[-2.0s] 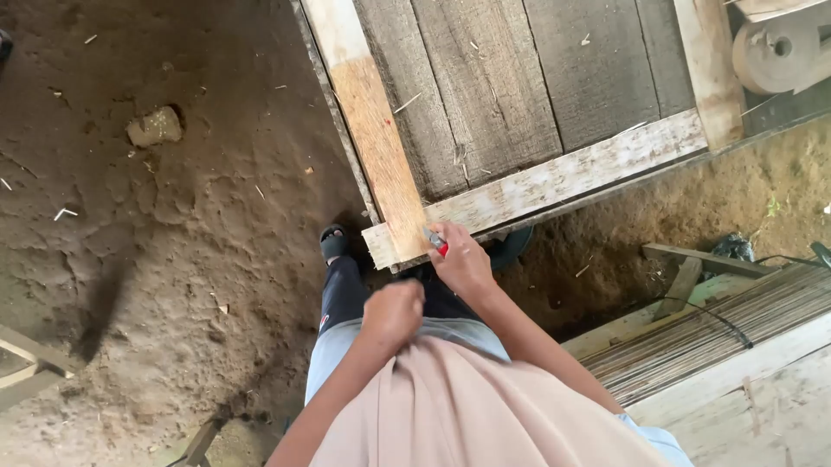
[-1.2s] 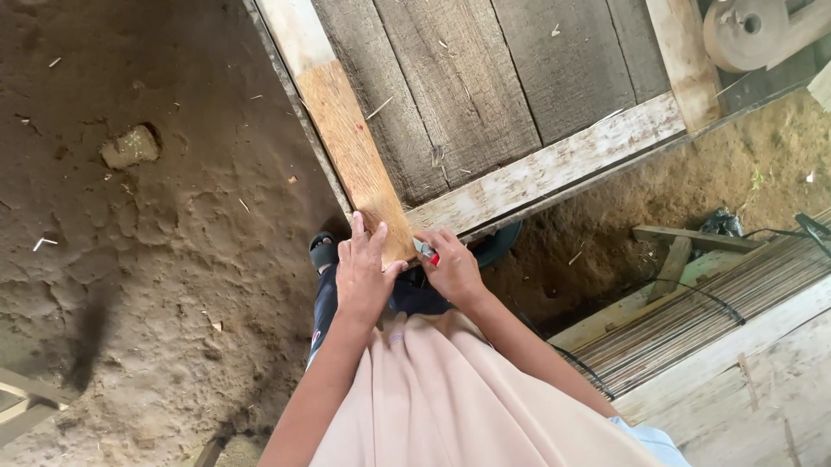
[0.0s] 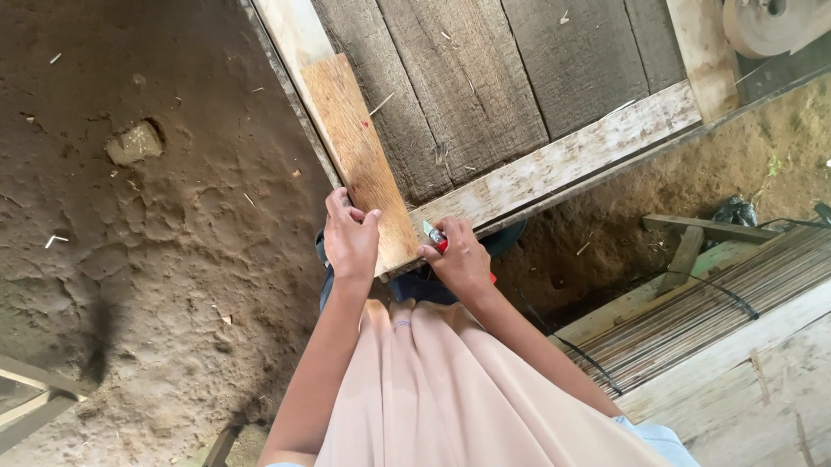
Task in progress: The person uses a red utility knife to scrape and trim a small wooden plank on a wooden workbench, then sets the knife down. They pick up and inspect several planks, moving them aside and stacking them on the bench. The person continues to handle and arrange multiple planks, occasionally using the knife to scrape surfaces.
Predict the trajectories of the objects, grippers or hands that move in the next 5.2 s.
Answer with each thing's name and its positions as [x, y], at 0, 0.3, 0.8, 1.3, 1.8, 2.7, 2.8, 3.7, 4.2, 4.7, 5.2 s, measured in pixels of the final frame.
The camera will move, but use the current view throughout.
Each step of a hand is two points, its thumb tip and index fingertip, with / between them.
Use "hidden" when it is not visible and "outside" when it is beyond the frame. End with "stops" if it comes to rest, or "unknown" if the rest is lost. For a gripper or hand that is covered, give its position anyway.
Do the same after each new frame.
left hand: [378, 214]/[346, 192] [383, 217]/[408, 195] [402, 229]/[408, 203] [410, 234]/[405, 196] [409, 274]/[405, 204] [411, 271]/[404, 203] [412, 271]/[403, 203] [408, 250]/[388, 203] stops
right hand: [419, 249]/[437, 231] [429, 251]/[435, 223] [430, 251]/[433, 217] [429, 251]/[432, 215] [431, 252]/[435, 216] [436, 248]/[434, 218] [436, 248]/[435, 218] [439, 237]/[450, 227] [418, 235]/[425, 238] [416, 236]/[422, 237] [414, 243]/[423, 244]

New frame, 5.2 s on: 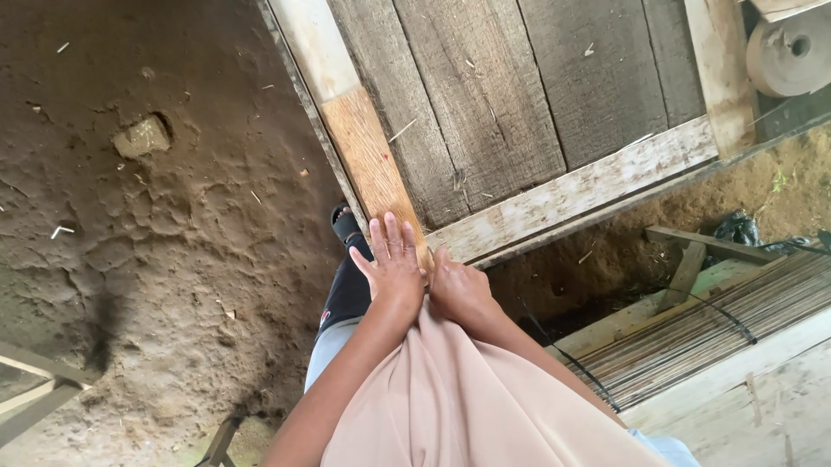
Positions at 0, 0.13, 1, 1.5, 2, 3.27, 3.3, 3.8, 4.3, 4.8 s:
right hand: [432, 274]/[440, 274] [438, 282]/[445, 280] [434, 270]/[439, 269] [433, 275]/[443, 276] [452, 300]/[456, 300] [432, 265]/[438, 267] [432, 265]/[438, 267] [429, 273]/[439, 267] [443, 294]/[447, 293] [452, 281]/[455, 282]

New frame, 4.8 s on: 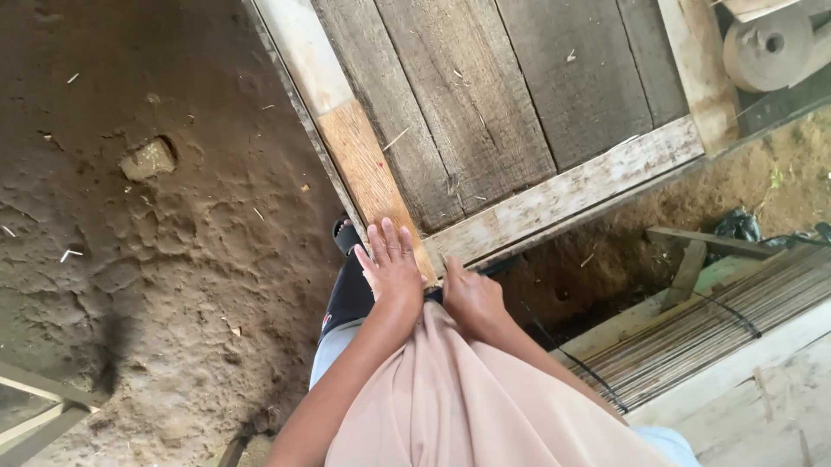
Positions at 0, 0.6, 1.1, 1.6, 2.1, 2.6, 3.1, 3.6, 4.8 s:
red utility knife: hidden hidden [448, 291] [444, 248] [438, 183] [518, 79] [445, 114] [422, 113] [408, 125]
short orange-brown wooden plank: [373, 195] [373, 195] [373, 195] [376, 203] [342, 93] outside outside stops
long pale speckled wood strip: [543, 201] [543, 201] [543, 201] [543, 201] [533, 179] [523, 128] [531, 114] stops
left hand: [422, 276]/[402, 232] [422, 276]/[402, 232] [423, 276]/[402, 231] [410, 262]/[374, 221] [352, 154]/[338, 137] [381, 162]/[381, 86] [399, 126]/[395, 65] [405, 126]/[408, 73] [403, 123]/[407, 70]
right hand: [450, 278]/[453, 280] [430, 279]/[441, 276] [447, 300]/[451, 298] [446, 261]/[443, 241] [434, 186]/[435, 184] [490, 76]/[506, 64] [433, 112]/[441, 122] [413, 97]/[423, 109] [403, 138]/[413, 149]

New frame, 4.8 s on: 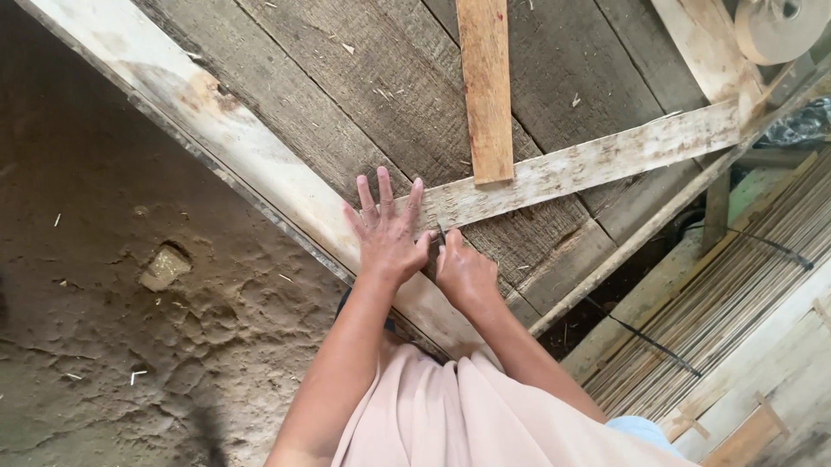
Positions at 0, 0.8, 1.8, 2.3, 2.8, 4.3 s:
red utility knife: [445, 246] [460, 283] [425, 231] stops
long pale speckled wood strip: [558, 174] [557, 176] [549, 197] [679, 181] [661, 177] [646, 109]
small pale wood offcut: hidden hidden hidden [370, 210] [427, 162] [361, 156]
left hand: [435, 238]/[421, 184] [430, 240]/[422, 194] [379, 227]/[373, 213] [362, 214]/[353, 210] [408, 226]/[420, 210] [524, 276]/[534, 249]
right hand: [440, 252]/[451, 252] [455, 290]/[466, 275] [492, 213]/[487, 212] [516, 212]/[521, 198] [503, 218]/[508, 193] [652, 202]/[656, 179]

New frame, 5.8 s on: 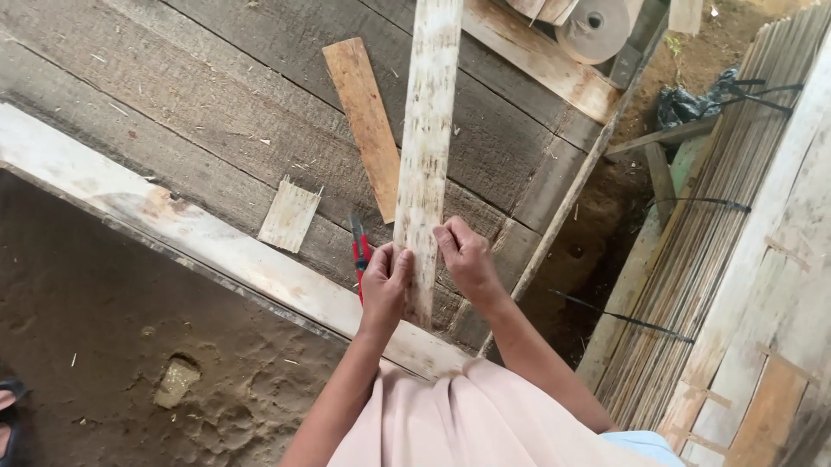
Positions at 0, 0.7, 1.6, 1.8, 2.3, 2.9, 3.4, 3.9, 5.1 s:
long pale speckled wood strip: [427, 136] [495, 196] [528, 221] [531, 221] [528, 213] [523, 215] [523, 214] [524, 211] [512, 227]
left hand: [409, 250]/[407, 242] [451, 282]/[444, 254] [473, 305]/[478, 275] [471, 310]/[479, 275] [457, 327]/[449, 311] [447, 339]/[448, 320] [449, 336]/[456, 318] [479, 317]/[477, 282] [482, 305]/[482, 258]
right hand: [435, 232]/[439, 246] [480, 241]/[483, 241] [486, 262]/[493, 243] [487, 262]/[494, 243] [492, 277]/[495, 249] [475, 315]/[479, 277] [477, 316]/[479, 276] [485, 278]/[488, 253] [539, 180]/[551, 150]

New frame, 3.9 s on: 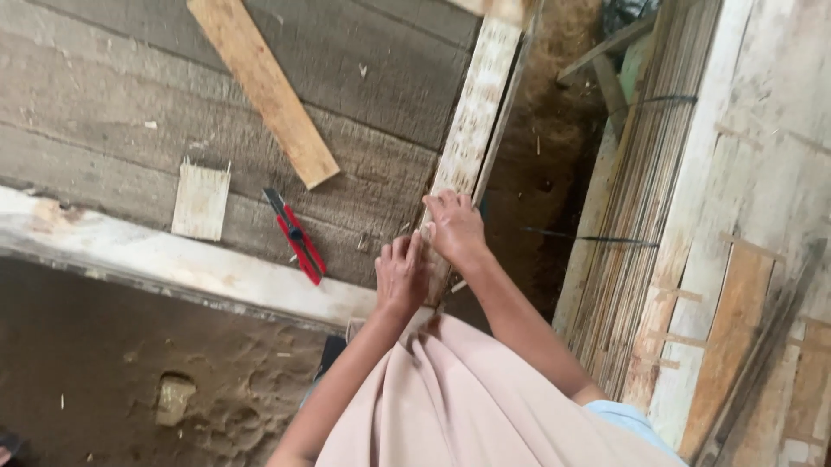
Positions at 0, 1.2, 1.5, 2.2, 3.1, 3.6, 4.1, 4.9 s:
long pale speckled wood strip: [465, 153] [457, 171] [453, 183] [458, 172] [457, 180] [449, 200] [469, 161] [469, 161]
left hand: [430, 270]/[417, 234] [432, 256]/[421, 209] [444, 201]/[448, 159] [486, 26]/[486, 10] [485, 44]/[492, 14] [472, 76]/[480, 45] [429, 234]/[427, 205] [395, 286]/[413, 244]
right hand: [428, 228]/[426, 202] [460, 112]/[466, 78] [483, 100]/[471, 83] [494, 29]/[511, 17] [495, 46]/[497, 19] [487, 63]/[495, 36] [452, 189]/[460, 153] [433, 281]/[435, 220]

